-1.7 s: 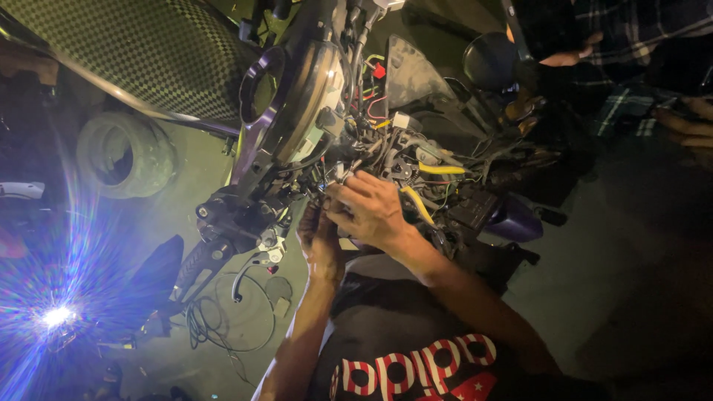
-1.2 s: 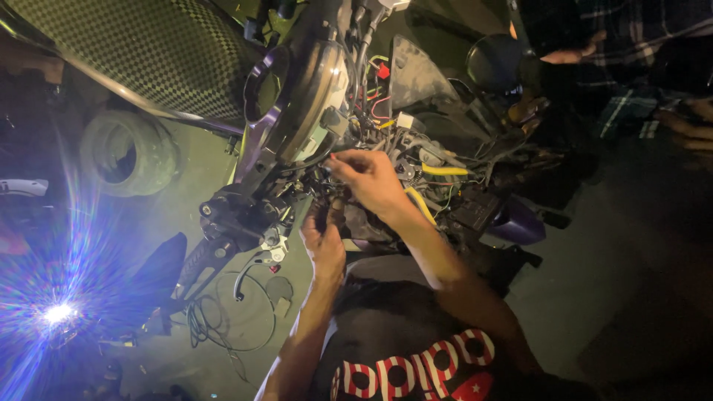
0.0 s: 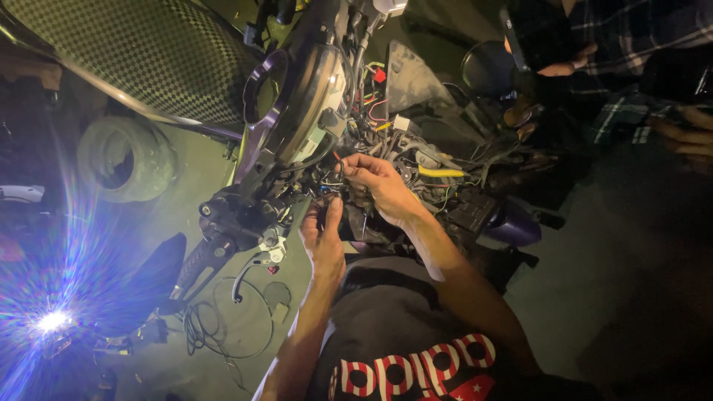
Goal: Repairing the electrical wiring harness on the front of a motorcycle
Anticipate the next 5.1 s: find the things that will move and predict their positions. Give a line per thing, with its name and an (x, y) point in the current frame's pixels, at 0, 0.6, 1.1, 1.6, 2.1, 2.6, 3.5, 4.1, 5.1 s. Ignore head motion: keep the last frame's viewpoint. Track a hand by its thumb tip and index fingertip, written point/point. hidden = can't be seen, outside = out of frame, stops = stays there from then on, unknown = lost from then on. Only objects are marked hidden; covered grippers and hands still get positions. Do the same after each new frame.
left hand: (345, 192)/(333, 194) (339, 196)/(335, 199) (339, 197)/(332, 198) (340, 201)/(335, 198) (339, 199)/(341, 199) (342, 198)/(340, 210) (337, 198)/(342, 205) (337, 193)/(341, 200) (339, 208)/(323, 207)
right hand: (345, 172)/(339, 170) (351, 175)/(349, 176) (355, 178)/(350, 177) (359, 168)/(355, 170) (359, 164)/(356, 167) (353, 193)/(332, 159) (349, 204)/(335, 171) (349, 196)/(336, 170) (356, 172)/(355, 178)

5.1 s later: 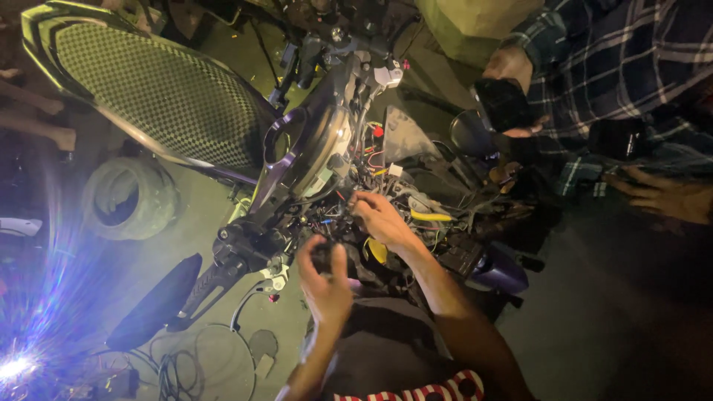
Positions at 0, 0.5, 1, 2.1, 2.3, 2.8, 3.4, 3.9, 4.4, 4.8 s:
small screwdriver: hidden hidden hidden hidden hidden hidden (384, 256) (370, 264) hidden hidden
bundle of wires with connectors: (332, 219) (338, 202) hidden (330, 219) stops
left hand: (337, 239)/(323, 238) (346, 228)/(335, 203) (350, 205)/(345, 200) (339, 256)/(327, 243) (349, 224)/(337, 223) (336, 232)/(326, 235) (327, 230)/(329, 231) (338, 226)/(331, 231) (340, 225)/(337, 229) (337, 227)/(335, 238)
right hand: (354, 208)/(353, 214) (354, 193)/(346, 198) (343, 245)/(349, 252) (353, 248)/(351, 234) (352, 260)/(350, 240) (343, 222)/(339, 212) (364, 210)/(362, 202) (352, 228)/(354, 218) (358, 233)/(352, 232) (343, 212)/(342, 208)

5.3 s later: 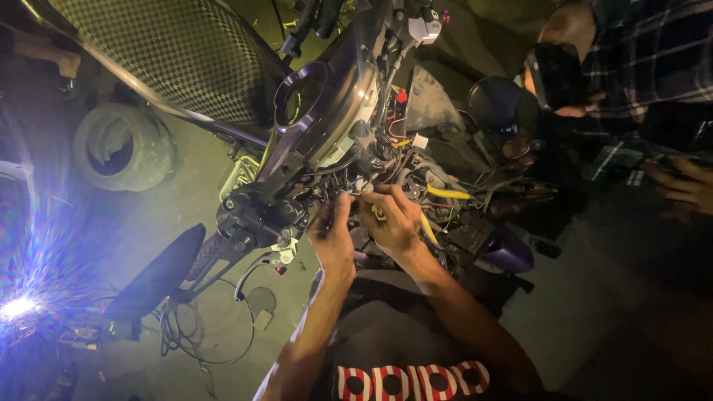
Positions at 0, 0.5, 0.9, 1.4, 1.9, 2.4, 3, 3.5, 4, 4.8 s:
bundle of wires with connectors: (346, 189) (350, 193) (348, 192) (349, 194) (351, 194) (347, 194) (344, 197) (338, 200) (332, 197) (330, 195)
left hand: (348, 192)/(351, 198) (353, 193)/(350, 203) (351, 195)/(348, 204) (351, 198)/(337, 213) (352, 203)/(350, 203) (346, 208)/(347, 204) (350, 207)/(349, 210) (358, 216)/(337, 200) (334, 214)/(329, 210) (329, 192)/(326, 196)
right hand: (362, 200)/(363, 197) (371, 209)/(368, 203) (372, 201)/(362, 185) (411, 184)/(413, 181) (395, 160)/(385, 153) (363, 191)/(355, 159) (358, 183)/(353, 173) (337, 187)/(340, 179) (346, 186)/(345, 176) (360, 204)/(347, 179)

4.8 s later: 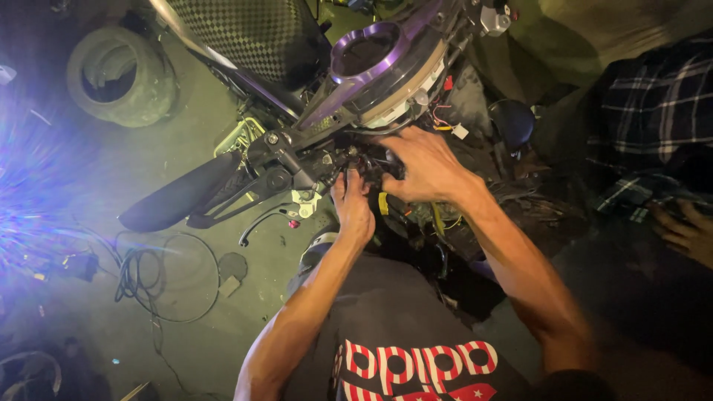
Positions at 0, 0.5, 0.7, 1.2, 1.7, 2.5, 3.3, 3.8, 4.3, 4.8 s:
small screwdriver: hidden hidden hidden hidden hidden (378, 251) (371, 229) (366, 221) hidden hidden
left hand: (354, 163)/(346, 167) (366, 166)/(362, 169) (358, 172)/(358, 172) (362, 171)/(350, 180) (364, 193)/(362, 195) (350, 191)/(347, 199) (345, 184)/(336, 191) (350, 178)/(351, 181) (345, 183)/(351, 188) (369, 205)/(366, 201)
right hand: (389, 179)/(380, 151) (391, 162)/(383, 167) (382, 168)/(379, 169) (379, 163)/(377, 161) (406, 170)/(405, 170) (363, 198)/(364, 206) (356, 192)/(358, 179) (360, 184)/(361, 183) (359, 184)/(359, 187) (372, 241)/(371, 245)

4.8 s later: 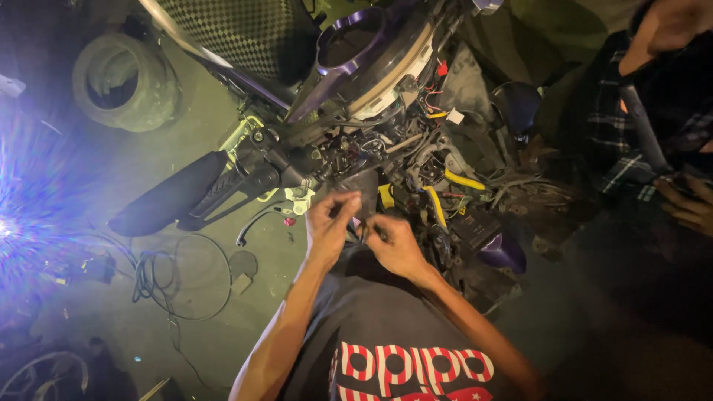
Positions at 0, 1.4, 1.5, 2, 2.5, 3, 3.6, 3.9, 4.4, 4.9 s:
bundle of wires with connectors: (356, 153) (356, 153) (356, 153) (350, 170) (344, 187) (344, 178) (342, 174) stops
left hand: (362, 196)/(359, 193) (294, 277)/(292, 281) (296, 260)/(292, 263) (336, 246)/(336, 247) (344, 174)/(352, 174) (339, 171)/(342, 178) (343, 169)/(334, 182) (344, 162)/(341, 169) (330, 190)/(329, 183) (318, 190)/(303, 192)
right hand: (367, 233)/(366, 237) (393, 204)/(371, 195) (370, 276)/(365, 262) (413, 148)/(417, 170) (368, 215)/(363, 213) (352, 183)/(355, 172) (351, 186)/(354, 189) (338, 175)/(345, 188) (351, 185)/(348, 186) (347, 190)/(346, 192)

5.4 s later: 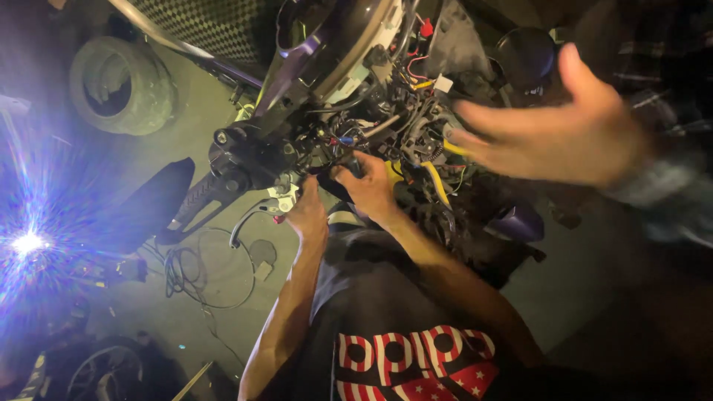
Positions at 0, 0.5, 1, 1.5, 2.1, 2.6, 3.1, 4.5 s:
small screwdriver: (355, 168) (356, 172) (349, 161) (353, 184) (332, 169) (364, 157) (359, 193) (344, 176)
left hand: (312, 186)/(303, 182) (325, 174)/(319, 181) (323, 172)/(320, 169) (325, 164)/(318, 182) (321, 176)/(321, 176) (330, 177)/(322, 171) (341, 156)/(342, 158) (336, 215)/(329, 192)
right hand: (333, 170)/(335, 168) (336, 174)/(336, 177) (327, 158)/(328, 161) (336, 180)/(331, 158) (321, 158)/(320, 155) (330, 150)/(344, 151) (340, 146)/(342, 155) (328, 165)/(328, 158)

